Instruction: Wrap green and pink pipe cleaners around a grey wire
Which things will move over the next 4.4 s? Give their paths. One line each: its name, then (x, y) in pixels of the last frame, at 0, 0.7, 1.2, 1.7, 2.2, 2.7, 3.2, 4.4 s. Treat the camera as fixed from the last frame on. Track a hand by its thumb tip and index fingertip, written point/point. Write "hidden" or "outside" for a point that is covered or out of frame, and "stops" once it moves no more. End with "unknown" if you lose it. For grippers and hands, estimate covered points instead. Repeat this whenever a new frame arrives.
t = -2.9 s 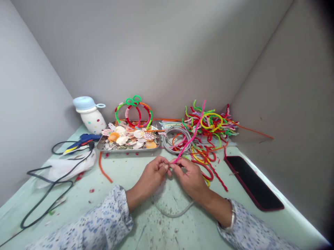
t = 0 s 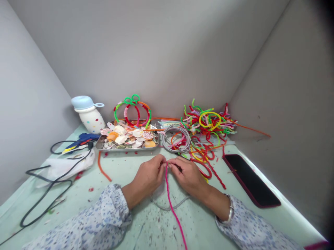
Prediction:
pink pipe cleaner: (171, 206) (168, 207) (165, 207) (167, 208) (167, 204) (169, 207) (173, 208) (204, 185)
grey wire hoop with green and yellow wrapping: (168, 189) (168, 190) (168, 192) (168, 191) (168, 187) (168, 186) (169, 186) (193, 170)
right hand: (171, 165)/(165, 164) (171, 166)/(166, 166) (170, 168)/(167, 168) (172, 168)/(170, 169) (174, 165)/(169, 164) (172, 165)/(167, 165) (172, 166)/(168, 165) (174, 158)/(171, 161)

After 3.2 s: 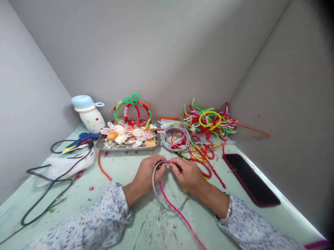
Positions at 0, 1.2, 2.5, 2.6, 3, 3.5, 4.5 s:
pink pipe cleaner: (173, 207) (204, 184) (177, 168) (173, 166) (200, 171) (192, 195) (195, 198)
grey wire hoop with green and yellow wrapping: (169, 185) (193, 169) (175, 166) (173, 167) (172, 162) (171, 165) (171, 167)
left hand: (166, 165)/(169, 166) (168, 159)/(169, 161) (162, 151)/(160, 155) (163, 152)/(162, 157) (161, 150)/(159, 156) (168, 156)/(167, 162) (170, 162)/(169, 165)
right hand: (172, 165)/(168, 164) (174, 158)/(171, 160) (180, 157)/(175, 155) (171, 176)/(168, 172) (198, 158)/(181, 154) (175, 161)/(170, 159) (178, 168)/(171, 167)

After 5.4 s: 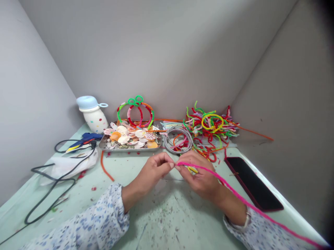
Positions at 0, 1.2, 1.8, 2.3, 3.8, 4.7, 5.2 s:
pink pipe cleaner: (222, 180) (202, 136) (196, 141) (196, 143) (214, 169) (200, 152) (201, 151)
grey wire hoop with green and yellow wrapping: (175, 170) (175, 169) (176, 170) (176, 171) (171, 163) stops
left hand: (175, 164)/(173, 168) (176, 165)/(173, 169) (176, 167)/(174, 170) (177, 168)/(173, 172) (174, 163)/(173, 168) (175, 164)/(174, 169) (168, 162)/(166, 169)

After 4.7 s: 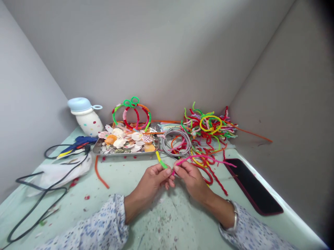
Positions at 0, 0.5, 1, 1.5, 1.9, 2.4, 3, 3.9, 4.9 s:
pink pipe cleaner: (199, 156) (200, 155) (203, 157) (201, 156) (177, 152) (175, 149) (173, 151) (175, 155) (178, 154)
left hand: (173, 169)/(173, 174) (166, 167)/(164, 175) (174, 180)/(174, 179) (173, 182)/(172, 184) (169, 174)/(167, 177) (167, 173)/(169, 175) (167, 174)/(168, 177) (166, 174)/(168, 176) (168, 176)/(170, 179)
right hand: (176, 167)/(174, 171) (177, 167)/(176, 171) (177, 170)/(176, 174) (175, 172)/(175, 178) (178, 166)/(177, 169) (173, 174)/(170, 172) stops

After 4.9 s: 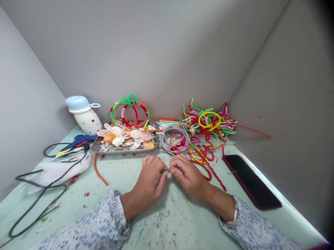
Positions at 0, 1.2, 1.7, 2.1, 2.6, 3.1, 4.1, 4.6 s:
pink pipe cleaner: (176, 151) (176, 150) (174, 151) (173, 153) (171, 181) (182, 205) (184, 214) (181, 213)
left hand: (166, 172)/(168, 175) (166, 171)/(169, 172) (163, 166)/(167, 166) (164, 165)/(167, 167) (162, 164)/(164, 166) (162, 165)/(164, 168) (165, 168)/(168, 171) (166, 168)/(169, 171)
right hand: (171, 168)/(172, 173) (170, 168)/(173, 173) (177, 167)/(175, 170) (169, 171)/(169, 172) (173, 183)/(171, 186) (174, 170)/(171, 167) (173, 175)/(167, 176) (172, 171)/(169, 169)

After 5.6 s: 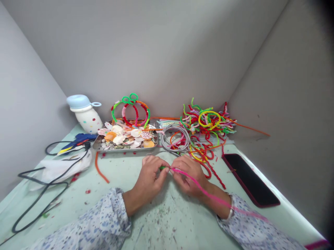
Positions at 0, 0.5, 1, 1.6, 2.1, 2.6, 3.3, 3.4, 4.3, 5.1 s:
pink pipe cleaner: (209, 195) (209, 169) (205, 163) (205, 162) (205, 159) (204, 160) (199, 150) (201, 154) (199, 151) (199, 149)

